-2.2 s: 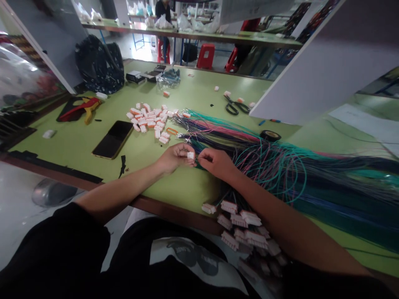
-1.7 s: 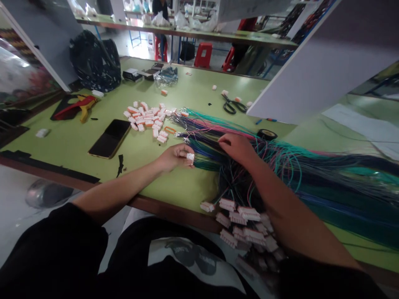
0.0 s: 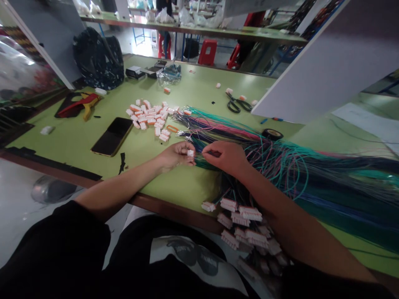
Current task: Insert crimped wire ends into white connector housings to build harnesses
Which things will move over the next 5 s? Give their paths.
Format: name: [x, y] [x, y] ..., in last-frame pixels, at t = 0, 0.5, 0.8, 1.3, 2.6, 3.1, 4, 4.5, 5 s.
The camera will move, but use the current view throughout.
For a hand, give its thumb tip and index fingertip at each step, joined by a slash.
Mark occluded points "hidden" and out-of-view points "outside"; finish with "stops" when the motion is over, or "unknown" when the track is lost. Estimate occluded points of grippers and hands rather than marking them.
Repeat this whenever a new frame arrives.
yellow crimped wire: hidden hidden hidden hidden [220, 143] [220, 145] [229, 145] [206, 139] [185, 134]
left hand: [197, 160]/[191, 152] [196, 160]/[192, 152] [196, 160]/[192, 153] [196, 160]/[192, 152] [197, 169]/[196, 160] [197, 168]/[195, 159] stops
right hand: [206, 153]/[201, 154] [209, 154]/[206, 156] [210, 154]/[206, 155] [206, 154]/[204, 159] [223, 144]/[220, 146] [224, 144]/[222, 145] [233, 141]/[237, 147] [208, 143]/[204, 142] [186, 136]/[179, 132]

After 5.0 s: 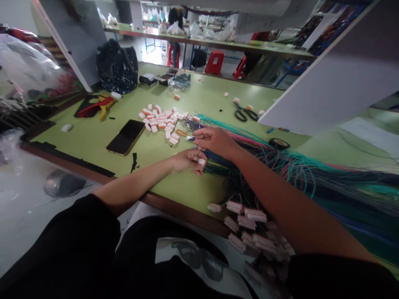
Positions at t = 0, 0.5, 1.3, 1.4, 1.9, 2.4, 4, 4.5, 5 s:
yellow crimped wire: [195, 139] [212, 154] [210, 161] [209, 161] [207, 162] [207, 161] hidden hidden hidden
gray crimped wire: hidden hidden hidden hidden hidden hidden [254, 132] [281, 127] [302, 129]
right hand: [196, 141]/[189, 137] [212, 155]/[210, 158] [214, 164]/[213, 167] [213, 164]/[213, 167] [210, 165]/[210, 168] [209, 163]/[208, 168] [250, 133]/[246, 133] [274, 126]/[266, 130] [285, 130]/[287, 138]

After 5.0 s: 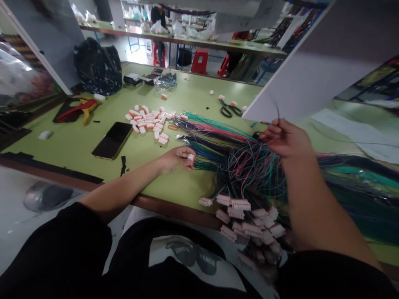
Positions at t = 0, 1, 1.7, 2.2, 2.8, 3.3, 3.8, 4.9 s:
gray crimped wire: [279, 121] [203, 153] [202, 153] [200, 155] [198, 157] [196, 158] hidden hidden
right hand: [264, 123]/[266, 130] [205, 154]/[203, 156] [205, 154]/[203, 158] [203, 155]/[202, 160] [202, 157]/[200, 162] [197, 158]/[196, 164] [233, 129]/[229, 129] [235, 127]/[231, 124]

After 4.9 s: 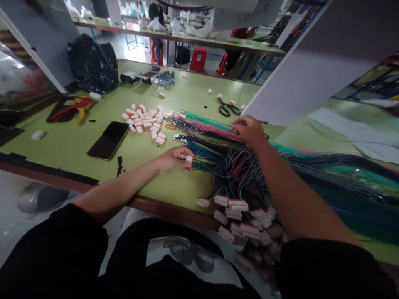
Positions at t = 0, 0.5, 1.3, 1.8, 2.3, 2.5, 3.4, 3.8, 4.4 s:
pink crimped wire: hidden hidden hidden hidden [236, 131] [233, 133] [232, 131] [235, 129] [207, 146]
right hand: [233, 126]/[229, 123] [195, 148]/[192, 147] [198, 149]/[194, 149] [214, 112]/[213, 115] [236, 134]/[231, 134] [237, 137]/[230, 136] [233, 132]/[233, 132] [241, 124]/[243, 126] [210, 148]/[205, 148]

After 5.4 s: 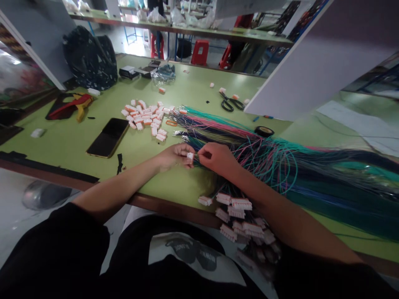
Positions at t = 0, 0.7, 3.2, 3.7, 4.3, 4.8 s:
teal crimped wire: hidden hidden [247, 120] [197, 147] [200, 150] [200, 152]
black tape roll: [264, 131] [264, 131] [276, 127] [271, 127] stops
right hand: [201, 156]/[199, 159] [202, 155]/[201, 159] [248, 118]/[248, 123] [198, 151]/[194, 148] [203, 152]/[201, 156] [203, 153]/[203, 158]

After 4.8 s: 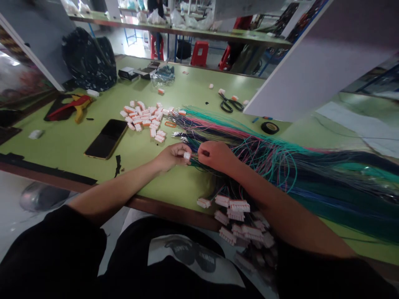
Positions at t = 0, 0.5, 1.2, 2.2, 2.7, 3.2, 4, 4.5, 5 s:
white connector housing: [187, 155] [186, 156] [196, 147] [223, 167] [241, 181] [250, 140] [261, 131] [261, 127] [249, 125]
left hand: [191, 162]/[188, 154] [191, 163]/[188, 155] [193, 159]/[191, 146] [254, 241]/[259, 204] [252, 184]/[245, 187] [258, 165]/[262, 144] [247, 143]/[245, 142] [244, 145]/[243, 142] [236, 139]/[233, 139]
right hand: [202, 154]/[202, 159] [195, 155]/[195, 160] [202, 146]/[204, 147] [199, 163]/[195, 162] [249, 190]/[231, 166] [243, 147]/[242, 140] [249, 130]/[253, 133] [248, 127]/[250, 130] [267, 135]/[263, 129]

